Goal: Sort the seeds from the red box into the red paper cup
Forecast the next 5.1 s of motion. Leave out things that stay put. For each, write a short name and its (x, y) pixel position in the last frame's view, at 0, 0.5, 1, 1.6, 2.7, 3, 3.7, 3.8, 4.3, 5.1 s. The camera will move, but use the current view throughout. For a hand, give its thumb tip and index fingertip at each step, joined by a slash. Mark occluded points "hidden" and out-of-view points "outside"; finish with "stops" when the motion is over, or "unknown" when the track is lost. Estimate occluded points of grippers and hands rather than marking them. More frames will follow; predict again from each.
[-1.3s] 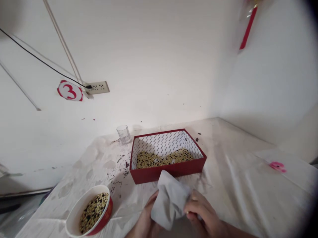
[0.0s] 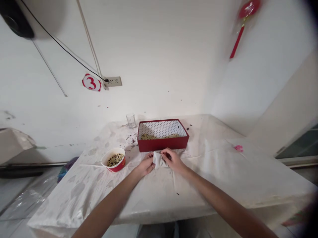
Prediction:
left hand: (162, 158)/(161, 154) (163, 158)/(162, 153) (163, 157)/(162, 153) (163, 157)/(162, 153) (156, 151)/(158, 152) stops
right hand: (163, 153)/(161, 155) (165, 152)/(163, 155) (169, 149)/(166, 152) (165, 151)/(162, 152) (163, 151)/(159, 150) (164, 152)/(161, 152) stops

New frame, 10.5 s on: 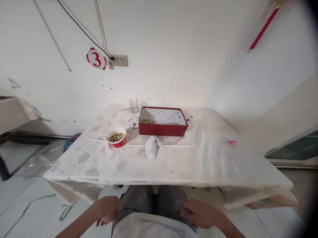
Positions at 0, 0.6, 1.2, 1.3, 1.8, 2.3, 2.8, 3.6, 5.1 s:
white paper tissue: (153, 147) (152, 147) (157, 145) (157, 145) (157, 142) (153, 137) (160, 137) (162, 146) (153, 140)
left hand: (132, 216)/(129, 214) (155, 148)/(154, 146) (156, 143)/(158, 134) (155, 140)/(156, 130) (152, 135)/(152, 127) (152, 134)/(152, 126) (148, 131)/(152, 125) (157, 146)/(157, 143) (156, 138)/(157, 134)
right hand: (185, 214)/(187, 221) (168, 118)/(167, 118) (169, 123)/(170, 121) (168, 123)/(170, 122) (164, 135)/(163, 139) (161, 138)/(161, 142) (172, 130)/(171, 135) (169, 133)/(169, 137) (162, 138)/(161, 136)

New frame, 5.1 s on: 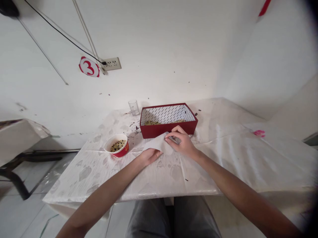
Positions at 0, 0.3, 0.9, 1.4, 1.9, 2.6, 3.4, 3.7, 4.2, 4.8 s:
left hand: (161, 141)/(163, 135) (162, 144)/(162, 138) (160, 142)/(160, 136) (163, 144)/(164, 141) (162, 142)/(164, 142) (162, 143)/(162, 141) (164, 143)/(165, 142) (162, 143)/(164, 146) (162, 142)/(164, 140) (163, 142)/(164, 141)

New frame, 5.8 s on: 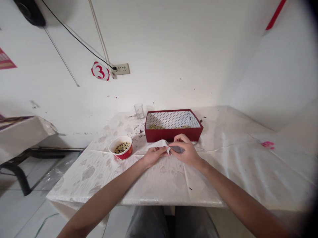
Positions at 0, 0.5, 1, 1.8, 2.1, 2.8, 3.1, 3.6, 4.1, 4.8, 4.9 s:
white paper tissue: (160, 145) (160, 144) (162, 144) hidden hidden (169, 150) (167, 151) (166, 148) (167, 149) (164, 145) (164, 145)
right hand: (172, 148)/(169, 146) (172, 147)/(169, 145) (171, 148)/(169, 146) (145, 133)/(144, 134) (126, 140)/(126, 140) (172, 137)/(170, 136) (173, 137)/(173, 137) (172, 135)/(173, 136) (173, 135)/(174, 136) (173, 133)/(173, 134) (172, 132)/(173, 133)

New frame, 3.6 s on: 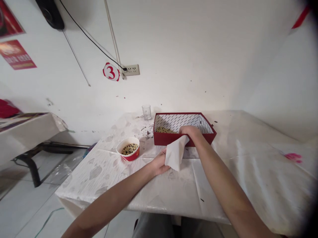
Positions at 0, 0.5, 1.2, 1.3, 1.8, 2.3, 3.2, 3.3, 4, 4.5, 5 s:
white paper tissue: (175, 152) (177, 153) (174, 149) (174, 149) (175, 151) (169, 153) (167, 151) (168, 154) (168, 150) stops
right hand: (182, 138)/(182, 140) (183, 139)/(183, 140) (182, 136)/(182, 137) (182, 135)/(182, 137) (181, 122)/(179, 122) (178, 148)/(177, 147) (180, 149)/(178, 143) (180, 149)/(178, 142) (183, 149)/(178, 142) (180, 149)/(178, 139) (183, 154)/(175, 140)

